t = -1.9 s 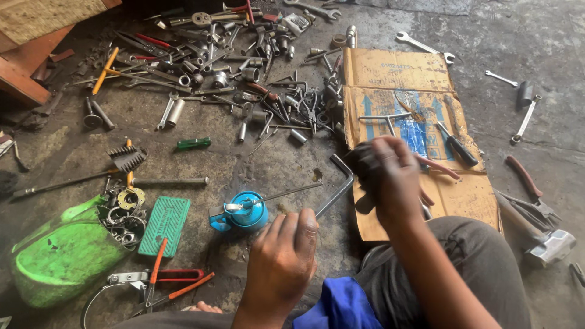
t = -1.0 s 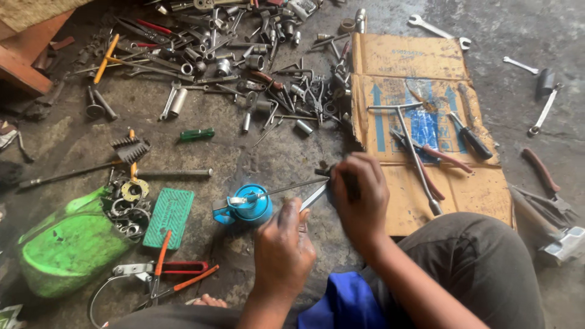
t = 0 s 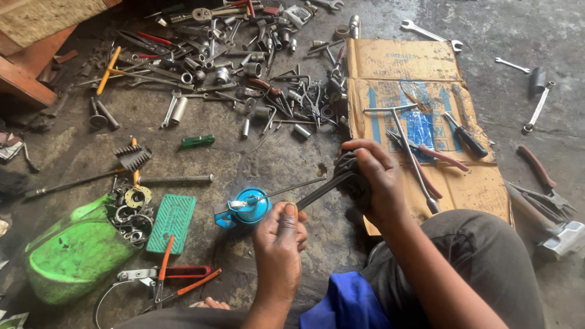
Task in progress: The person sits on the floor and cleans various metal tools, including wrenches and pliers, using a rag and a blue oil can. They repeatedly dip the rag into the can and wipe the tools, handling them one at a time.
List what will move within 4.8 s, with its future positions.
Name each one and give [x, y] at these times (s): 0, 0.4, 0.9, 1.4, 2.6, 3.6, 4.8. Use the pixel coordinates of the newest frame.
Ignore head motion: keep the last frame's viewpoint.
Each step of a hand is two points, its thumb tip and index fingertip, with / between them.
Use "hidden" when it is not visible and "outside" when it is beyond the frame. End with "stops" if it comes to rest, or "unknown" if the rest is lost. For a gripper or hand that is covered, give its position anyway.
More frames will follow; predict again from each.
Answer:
L-shaped metal hex key: [322, 191] [336, 191] [322, 192] [300, 219] [285, 212] [292, 182] [317, 255]
dark grey rag: [353, 178] [376, 160] [347, 169] [344, 209] [314, 212] [345, 179] [341, 192]
blue cloth: [346, 303] [346, 303] [346, 303] [346, 303] [346, 303] [346, 303] outside
left hand: [291, 204]/[304, 217] [326, 212]/[331, 237] [331, 222]/[336, 234] [335, 238]/[333, 238] [279, 203]/[290, 205] [254, 190]/[253, 171] [270, 263]/[270, 230]
right hand: [361, 153]/[347, 146] [393, 125]/[387, 135] [332, 170]/[349, 153] [331, 236]/[324, 210] [314, 233]/[298, 208] [354, 154]/[337, 153] [461, 318]/[459, 284]

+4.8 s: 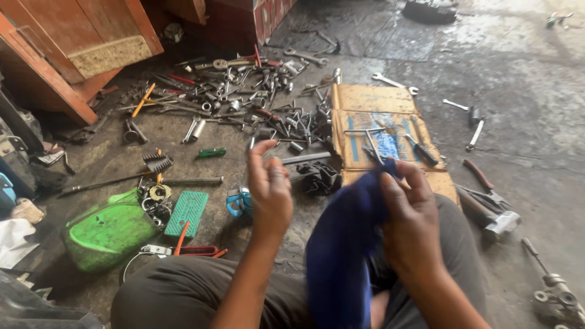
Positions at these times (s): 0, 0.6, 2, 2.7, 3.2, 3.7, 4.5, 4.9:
L-shaped metal hex key: [304, 158] [339, 213] [292, 181] [312, 131] [327, 133] [313, 127] hidden hidden
blue cloth: [346, 247] [397, 304] [333, 227] [304, 173] [306, 155] [303, 168] [308, 168] [312, 172]
left hand: [277, 162]/[276, 143] [319, 201]/[315, 182] [277, 179]/[278, 128] [287, 168]/[284, 173] [306, 169]/[296, 164] [292, 162]/[308, 163] [303, 175]/[294, 183] [298, 172]/[290, 178]
right hand: [386, 184]/[386, 170] [368, 222]/[354, 215] [323, 185]/[320, 199] [326, 149]/[315, 144] [323, 146]/[317, 140] [312, 156]/[328, 132] [326, 151]/[314, 138] [328, 148]/[323, 161]

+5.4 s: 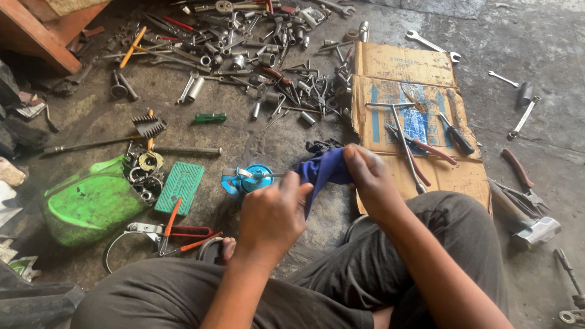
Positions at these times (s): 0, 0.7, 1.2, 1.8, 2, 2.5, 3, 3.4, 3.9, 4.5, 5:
L-shaped metal hex key: hidden hidden hidden hidden hidden hidden [344, 183] [330, 172] [360, 99] [388, 158] [388, 158]
dark grey rag: [323, 147] [323, 147] [323, 147] [323, 147] [323, 147] [323, 147] [323, 147] [323, 147] [323, 147] [323, 147] [330, 162]
blue cloth: [323, 172] [321, 189] [312, 214] [390, 185] [375, 190] [390, 200] [422, 224] [430, 213] [385, 230] [511, 146] [503, 129]
left hand: [308, 184]/[295, 193] [316, 204]/[312, 194] [301, 202]/[311, 216] [410, 280]/[426, 255] [339, 200]/[326, 168] [336, 221]/[344, 217] [300, 212]/[302, 236] [303, 183]/[321, 198] [364, 106]/[357, 115] [369, 147]/[365, 136] [331, 147]/[332, 137]
right hand: [348, 151]/[339, 163] [340, 170]/[340, 182] [373, 158]/[354, 161] [371, 158]/[372, 144] [336, 202]/[345, 168] [352, 176]/[353, 159] [394, 171]/[373, 161] [372, 162]/[371, 145] [378, 209]/[364, 192] [443, 141]/[448, 145] [462, 148]/[465, 137]

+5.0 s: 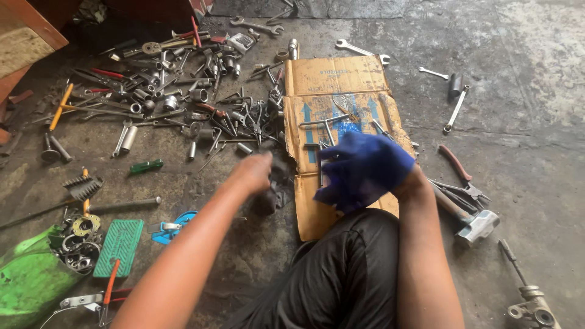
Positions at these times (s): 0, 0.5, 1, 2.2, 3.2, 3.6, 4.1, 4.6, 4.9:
dark grey rag: [272, 190] [256, 165] [242, 283] [252, 278] [181, 231] [199, 241] [341, 303] [328, 259] [349, 260]
blue cloth: [364, 170] [356, 283] outside stops
left hand: [267, 177]/[267, 166] [228, 144]/[242, 130] [172, 271]/[197, 262] outside outside outside [189, 204]/[192, 202] [252, 210]/[251, 206] outside
right hand: [348, 185]/[348, 173] [354, 316]/[354, 289] [225, 260]/[227, 245] [320, 263]/[341, 267] [253, 251]/[251, 231] [308, 248]/[325, 235] [443, 271]/[453, 257] [405, 220]/[413, 218] [404, 217]/[413, 216]

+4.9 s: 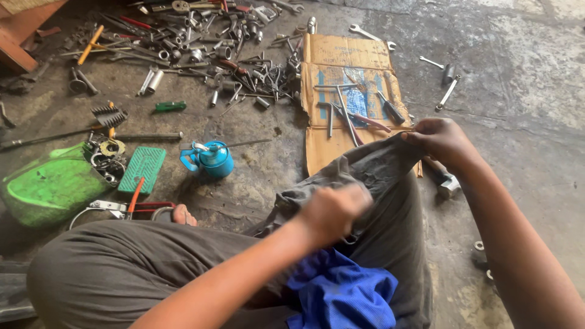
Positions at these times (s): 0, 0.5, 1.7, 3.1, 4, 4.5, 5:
dark grey rag: [352, 183] [342, 195] [333, 196] [387, 187] [386, 187] [386, 187] [389, 191]
left hand: [348, 208]/[363, 202] [355, 291]/[370, 260] [361, 161]/[362, 154] [376, 146]/[380, 148] [368, 157]/[381, 154] [395, 151]/[394, 138] [390, 154]/[399, 151]
right hand: [404, 137]/[411, 141] [412, 138]/[414, 139] [381, 172]/[386, 169] [422, 165]/[414, 158] [422, 173]/[414, 160] [410, 161]/[419, 159] [418, 166]/[415, 158]

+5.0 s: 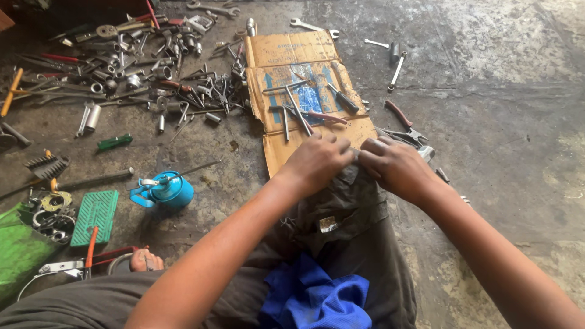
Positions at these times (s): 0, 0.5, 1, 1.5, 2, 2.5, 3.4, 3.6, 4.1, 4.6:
dark grey rag: [343, 199] [344, 200] [342, 197] [346, 195] [343, 190] [348, 184] [340, 185] [339, 186] [342, 198] [272, 163]
left hand: [337, 160]/[345, 156] [340, 177]/[331, 161] [330, 172]/[341, 167] [330, 181]/[324, 174] [329, 178]/[335, 170] [334, 180]/[329, 163] [323, 187]/[322, 163] [318, 196]/[324, 177] [325, 211]/[330, 187] [264, 175]/[263, 164]
right hand: [366, 168]/[362, 161] [360, 173]/[361, 160] [364, 181]/[350, 173] [360, 182]/[360, 173] [365, 180]/[366, 171] [367, 180]/[365, 169] [357, 188]/[360, 175] [361, 194]/[358, 181] [358, 205]/[356, 192] [297, 167]/[287, 151]

